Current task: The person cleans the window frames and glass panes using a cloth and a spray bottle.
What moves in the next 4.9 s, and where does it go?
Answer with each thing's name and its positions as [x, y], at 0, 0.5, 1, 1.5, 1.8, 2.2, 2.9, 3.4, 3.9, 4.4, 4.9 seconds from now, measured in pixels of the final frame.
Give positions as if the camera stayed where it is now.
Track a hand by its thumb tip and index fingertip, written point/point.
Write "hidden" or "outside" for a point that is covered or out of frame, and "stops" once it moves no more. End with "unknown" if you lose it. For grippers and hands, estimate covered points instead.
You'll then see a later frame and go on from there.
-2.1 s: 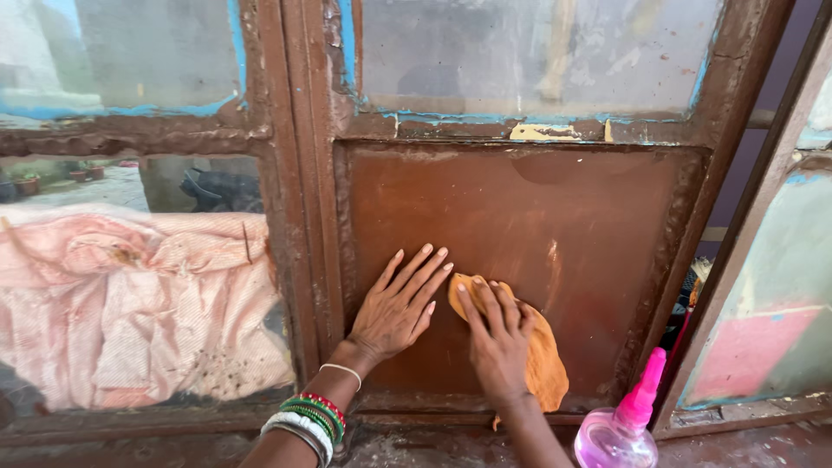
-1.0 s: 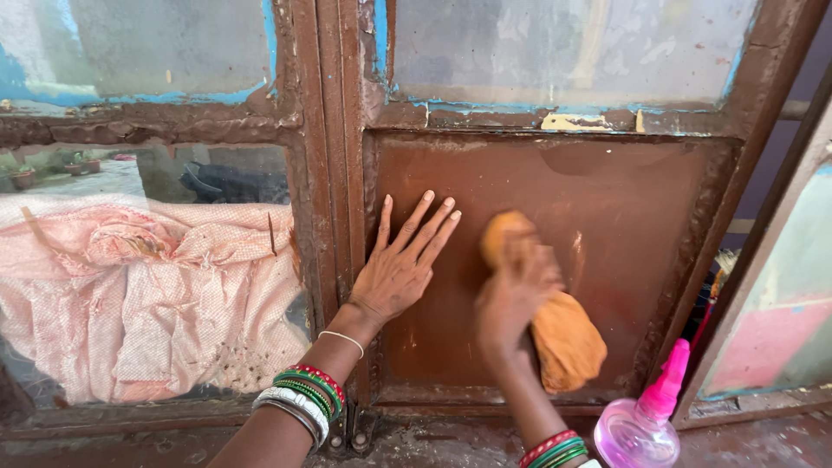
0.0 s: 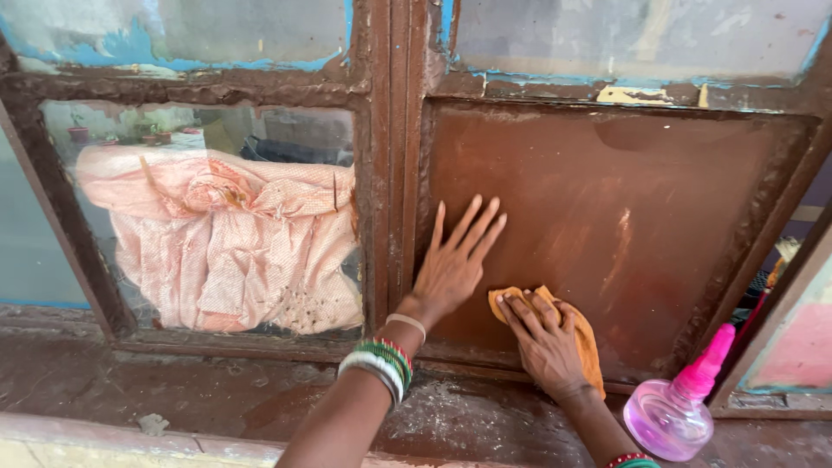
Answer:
orange cloth: [562, 331] [568, 376] [549, 367] [550, 374] [544, 386] [519, 372] [533, 375] [539, 389] stops
pink spray bottle: [676, 403] [676, 403] [676, 403] [676, 403] [676, 403] [676, 403] [676, 403] [690, 391] [704, 400] [705, 404] [779, 425]
left hand: [469, 258]/[503, 214] [487, 354]/[515, 320] [493, 349]/[514, 321] [505, 369]/[498, 352] [501, 357]/[493, 352] [476, 350]/[495, 335] [490, 350]/[507, 323] stops
right hand: [524, 334]/[502, 296] [523, 369]/[526, 344] [532, 371]/[541, 367] [520, 388]/[536, 371] [546, 415]/[544, 365] [528, 404]/[524, 363] [529, 409]/[548, 348] [630, 400]/[713, 392] [655, 420]/[753, 414] [651, 418]/[744, 419] [721, 419]/[820, 450]

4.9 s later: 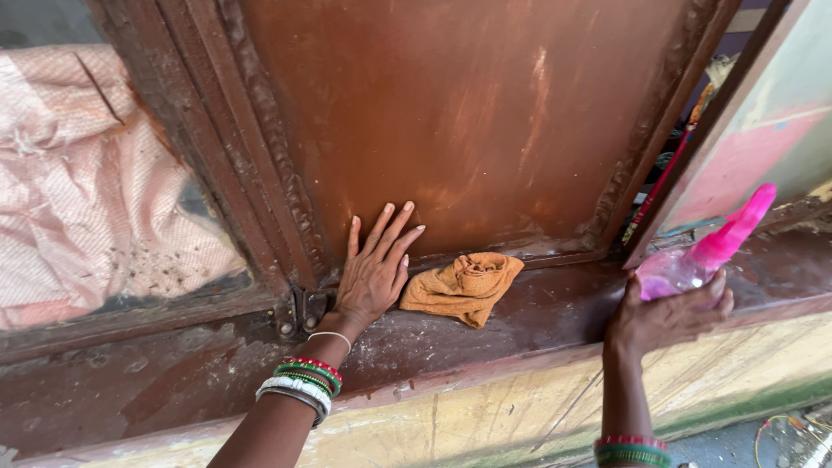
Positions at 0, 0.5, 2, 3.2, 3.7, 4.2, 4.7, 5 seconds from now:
orange cloth: [464, 287] [464, 287] [516, 224] [544, 233] [574, 204] [559, 218] [481, 249] [554, 244]
left hand: [405, 257]/[418, 227] [402, 260]/[419, 225] [401, 262]/[419, 226] [505, 130]/[560, 76] [497, 138]/[554, 85] [503, 137]/[556, 84] stops
right hand: [637, 268]/[721, 277] [549, 274]/[570, 246] [490, 252]/[507, 225] [523, 245]/[583, 218] [546, 222]/[595, 188] [537, 239]/[583, 205] [471, 246]/[498, 247] [526, 254]/[562, 227]

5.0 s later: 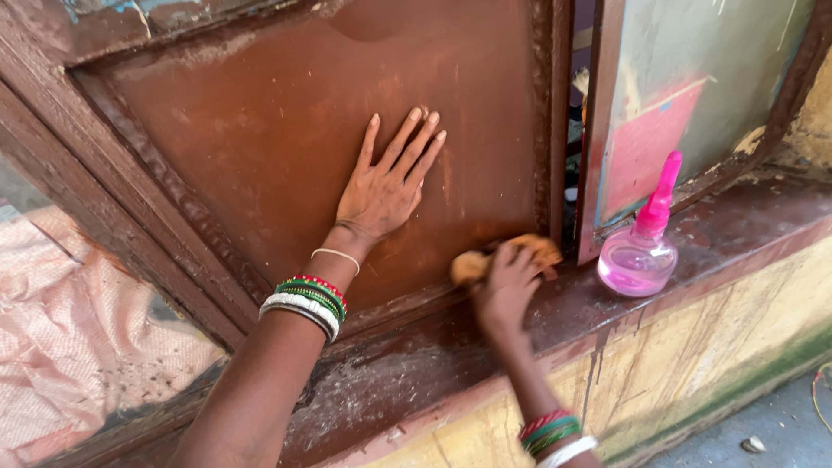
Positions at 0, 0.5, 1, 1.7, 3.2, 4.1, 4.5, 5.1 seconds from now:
orange cloth: [504, 259] [420, 305] [494, 261] [465, 247] [503, 217] [480, 272] [449, 295] [463, 288]
right hand: [484, 274]/[505, 242] [409, 349]/[409, 309] [460, 285]/[473, 262] [461, 280]/[456, 244] [484, 243]/[526, 192] [478, 296]/[482, 263] [444, 315]/[448, 279] [455, 310]/[456, 264]

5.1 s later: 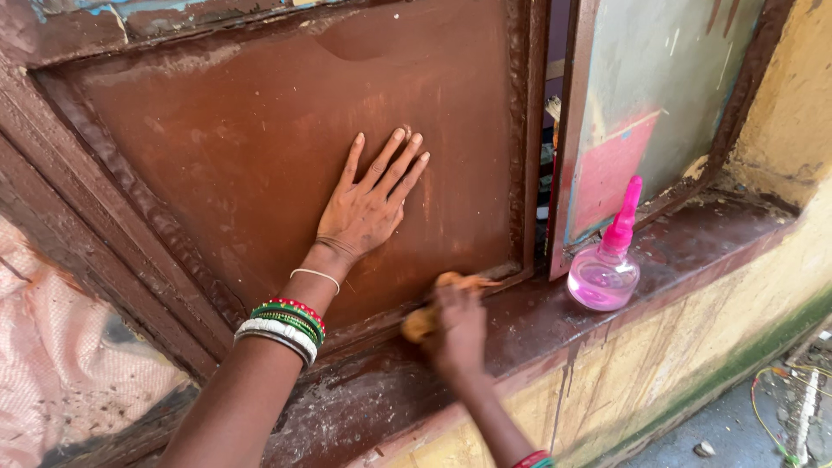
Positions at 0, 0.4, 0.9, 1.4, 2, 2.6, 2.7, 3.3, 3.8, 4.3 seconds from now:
orange cloth: [442, 303] [487, 284] [414, 322] [446, 304] [489, 296] [472, 303] [468, 301] [471, 335] [473, 345] [466, 345]
left hand: [399, 203]/[426, 151] [396, 200]/[426, 149] [398, 199]/[428, 151] [397, 205]/[427, 155] [399, 205]/[428, 157] [402, 206]/[429, 159] [401, 207]/[427, 159] [401, 206]/[428, 159] [403, 210]/[429, 163] [434, 218]/[471, 179]
right hand: [433, 326]/[435, 280] [483, 292]/[493, 267] [408, 345]/[406, 301] [442, 323]/[437, 297] [491, 329]/[490, 263] [505, 241]/[490, 194] [499, 239]/[491, 191] [492, 272]/[503, 246] [491, 289]/[490, 275] [496, 301]/[499, 268]

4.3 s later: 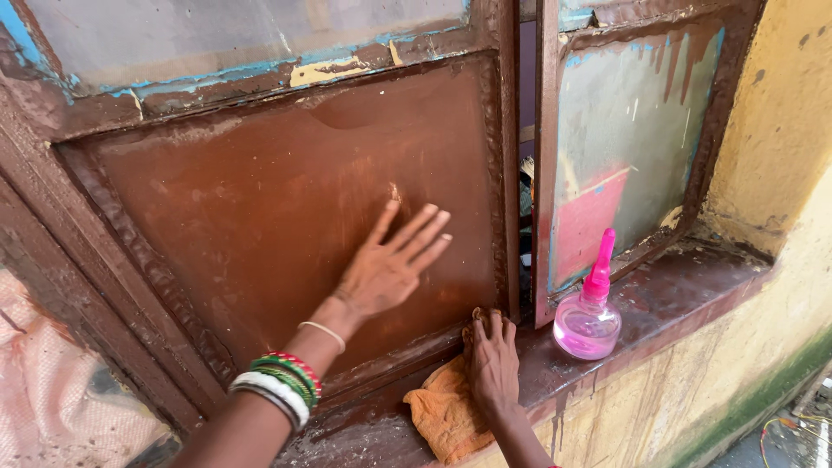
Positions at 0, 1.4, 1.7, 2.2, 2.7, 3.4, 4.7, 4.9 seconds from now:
orange cloth: [452, 396] [469, 374] [471, 377] [477, 378] [479, 380] [474, 387] stops
left hand: [418, 270]/[452, 234] [459, 237]/[489, 204] [454, 250]/[489, 219] [454, 250]/[491, 227] [457, 257]/[492, 232] stops
right hand: [482, 351]/[484, 317] [501, 294]/[506, 267] [498, 324]/[510, 296] [489, 326]/[510, 309] [501, 326]/[523, 314] [477, 343]/[491, 330] [489, 343]/[493, 316] [458, 352]/[456, 335]

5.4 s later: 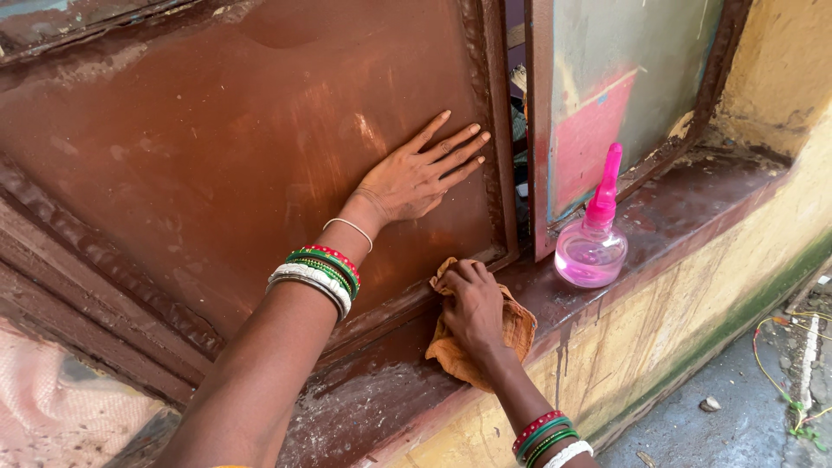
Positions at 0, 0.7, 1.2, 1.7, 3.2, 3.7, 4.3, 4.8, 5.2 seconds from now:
orange cloth: [477, 328] [479, 321] [479, 322] [478, 328] [457, 340] [456, 338] [458, 342] [458, 343] [455, 349]
left hand: [446, 191]/[481, 160] [433, 245]/[465, 213] [428, 250]/[462, 221] [428, 250]/[461, 221] [392, 261]/[427, 227] [389, 258]/[426, 226] [391, 262]/[425, 227] [401, 305]/[426, 276] [401, 307]/[423, 280]
right hand: [453, 300]/[448, 282] [496, 273]/[507, 257] [486, 272]/[498, 260] [462, 283]/[479, 258] [451, 306]/[450, 279] [458, 302]/[451, 274] [468, 298]/[458, 276] [473, 292]/[495, 267] [455, 293]/[473, 280]

